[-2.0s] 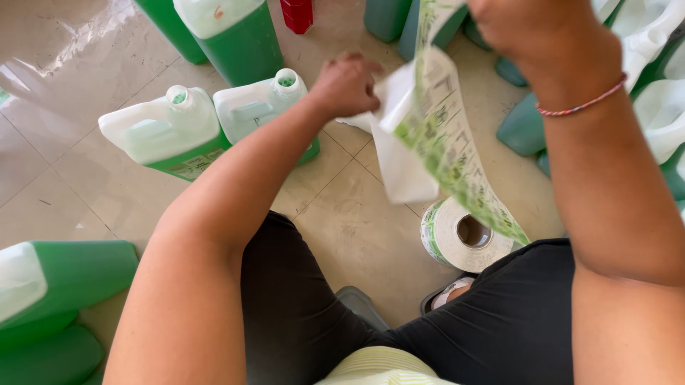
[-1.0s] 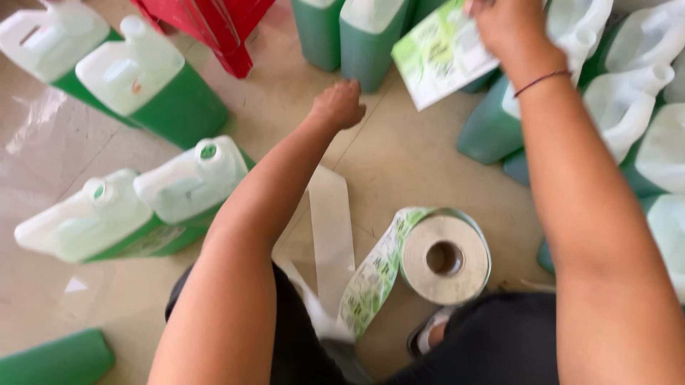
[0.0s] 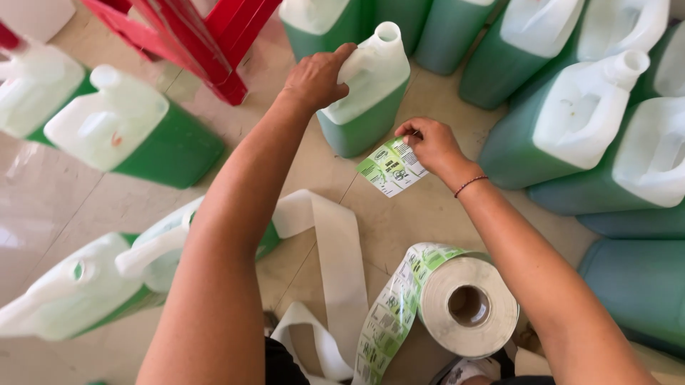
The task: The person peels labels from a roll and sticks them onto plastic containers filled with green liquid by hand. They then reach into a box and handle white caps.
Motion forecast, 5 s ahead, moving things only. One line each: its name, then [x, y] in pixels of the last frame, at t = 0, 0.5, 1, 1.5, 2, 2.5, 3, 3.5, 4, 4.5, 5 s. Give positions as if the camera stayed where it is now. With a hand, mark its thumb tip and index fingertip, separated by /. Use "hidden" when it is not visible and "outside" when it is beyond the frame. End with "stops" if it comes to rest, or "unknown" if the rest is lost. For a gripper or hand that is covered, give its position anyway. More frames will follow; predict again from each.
green and white label: [393, 167] [358, 205] [343, 198] [341, 190] [342, 189] [340, 190] [338, 187] [344, 183] [347, 175] [342, 176] [327, 180]
plastic jug of green liquid: [364, 94] [305, 151] [314, 151] stops
left hand: [340, 90]/[349, 47] [270, 144]/[282, 108] [327, 196]/[301, 177] [318, 186]/[315, 188] [316, 187]/[312, 189] [314, 187]/[312, 194] [313, 194]/[310, 199] [327, 190]/[330, 184] [337, 187]/[340, 180] [349, 184]/[353, 175] [356, 182]/[361, 171]
right hand: [406, 139]/[401, 135] [369, 175]/[365, 172] [368, 168]/[364, 166] [368, 168]/[365, 165] [366, 170]/[364, 165] [365, 171]/[363, 166] [367, 170]/[364, 164] stops

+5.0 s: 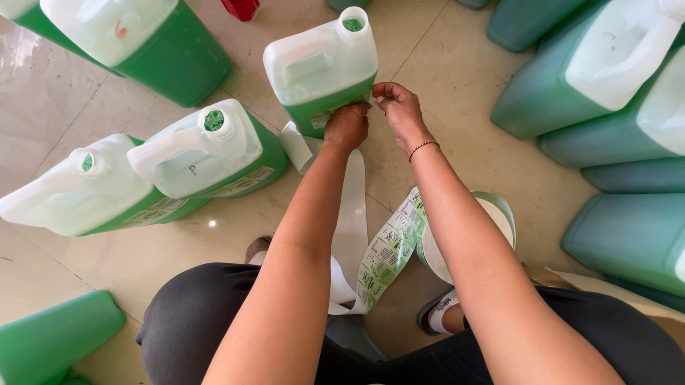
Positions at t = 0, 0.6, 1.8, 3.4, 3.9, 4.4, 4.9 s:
label roll with trailing backing strip: [460, 237] [460, 237] [475, 233] outside [496, 365] outside [477, 377]
green and white label: [332, 115] [332, 113] [335, 133] stops
left hand: [363, 119]/[369, 107] [333, 136]/[344, 124] [378, 163]/[372, 165] [433, 24]/[422, 29] [450, 139]/[436, 140] [404, 59]/[424, 69] [408, 78]/[428, 89]
right hand: [379, 99]/[372, 92] [357, 114]/[348, 113] [389, 148]/[385, 142] unknown

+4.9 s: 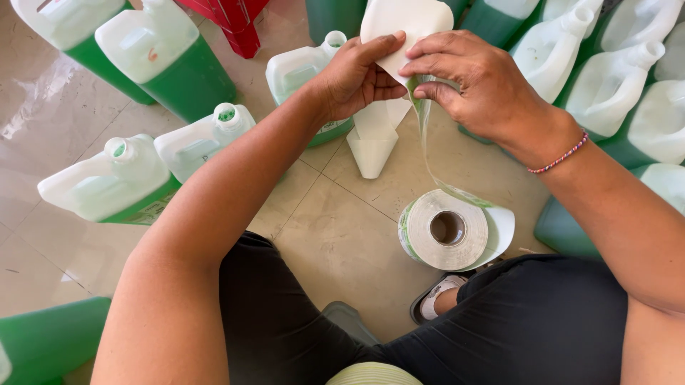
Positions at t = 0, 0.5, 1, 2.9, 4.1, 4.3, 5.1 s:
label roll with trailing backing strip: [446, 228] [443, 221] [443, 219] [451, 212] stops
green and white label: [420, 91] [409, 110] [417, 119] hidden [547, 65] [518, 100] [480, 116]
plastic jug of green liquid: [541, 62] [541, 62] [541, 62] [530, 75] [505, 53] stops
left hand: [397, 35]/[412, 51] [403, 61]/[408, 77] [407, 62]/[418, 81] [552, 79]/[537, 45] [475, 42]/[518, 3] [468, 102]/[484, 67] [461, 102]/[452, 102]
right hand: [419, 94]/[408, 74] [407, 107]/[405, 93] [416, 104]/[414, 99] unknown

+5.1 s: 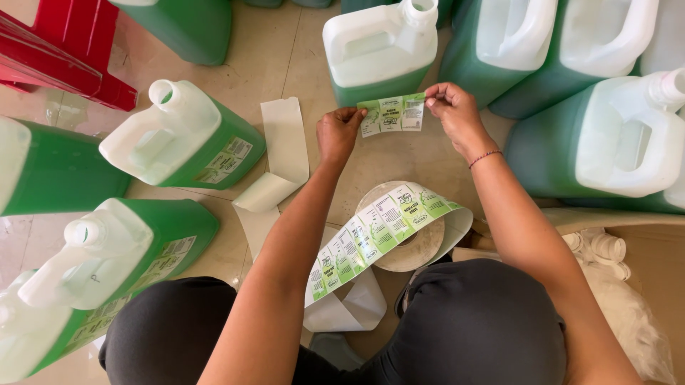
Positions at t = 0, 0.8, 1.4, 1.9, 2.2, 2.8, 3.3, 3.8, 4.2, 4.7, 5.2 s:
green and white label: [392, 114] [390, 107] [392, 104] [398, 100] [403, 97] [406, 92] [389, 96] [379, 101] [388, 98] [390, 89] [378, 97]
left hand: [364, 111]/[357, 111] [364, 100]/[356, 106] [362, 101]/[351, 113] [374, 112]/[376, 102] [382, 107]/[386, 99] [398, 109]/[401, 101] [383, 124]/[389, 111] [356, 118]/[364, 115] [351, 117]/[360, 114] [343, 114]/[346, 107] [349, 113]/[356, 108]
right hand: [428, 102]/[426, 96] [424, 94]/[422, 87] [424, 93]/[422, 87] [424, 92]/[423, 84] [426, 91]/[424, 83] [424, 90]/[424, 80] [429, 93]/[429, 81] [400, 106]/[389, 101] [427, 97]/[415, 95] [373, 118]/[360, 112] [410, 105]/[399, 103]

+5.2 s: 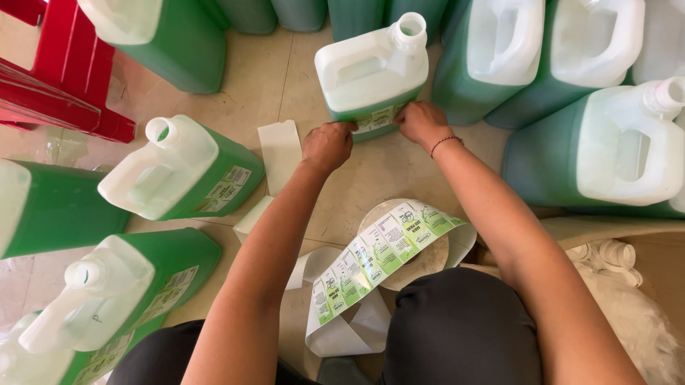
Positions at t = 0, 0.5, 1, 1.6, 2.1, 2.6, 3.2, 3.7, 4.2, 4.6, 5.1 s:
label roll with trailing backing strip: [402, 243] [402, 243] [412, 252] [414, 251] [403, 258] [390, 287] [388, 297] [387, 309] [389, 311] [388, 307] [387, 305]
green and white label: [375, 120] [381, 145] stops
green and white label: hidden hidden hidden hidden hidden [344, 215] [318, 195] [306, 217] [313, 228] stops
left hand: [347, 136]/[353, 130] [281, 232]/[267, 213] [287, 271]/[273, 278] [282, 260]/[286, 264] [276, 236]/[313, 242] [286, 217]/[329, 220] [290, 205]/[310, 199] [289, 213]/[300, 212] [302, 217]/[309, 217] stops
right hand: [406, 124]/[396, 122] [393, 141]/[385, 142] [303, 192]/[296, 194] [339, 290]/[355, 275] [337, 175]/[338, 168] [338, 204]/[334, 199] [333, 180]/[307, 157] [310, 230]/[288, 235] [309, 246]/[295, 246] [302, 247]/[303, 251] [305, 246]/[304, 250]

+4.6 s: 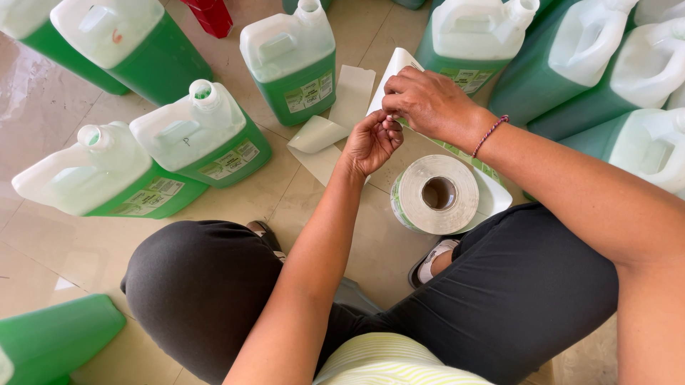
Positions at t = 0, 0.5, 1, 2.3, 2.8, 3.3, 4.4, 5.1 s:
green and white label: [396, 111] [396, 112] [396, 110] [395, 110] [432, 88] hidden [684, 83] [547, 128]
plastic jug of green liquid: [563, 58] [563, 58] [563, 58] [563, 58] [563, 58] [563, 58] [566, 60] [581, 63]
left hand: [384, 110]/[390, 114] [383, 111]/[390, 114] [382, 108]/[390, 110] [367, 122]/[369, 128] [326, 228]/[323, 228] [415, 145]/[406, 134] [569, 43]/[595, 21] [562, 59]/[577, 37]
right hand: [396, 111]/[397, 113] [398, 111]/[397, 113] [405, 108]/[396, 109] [403, 108]/[398, 110] [454, 50]/[451, 47] unknown

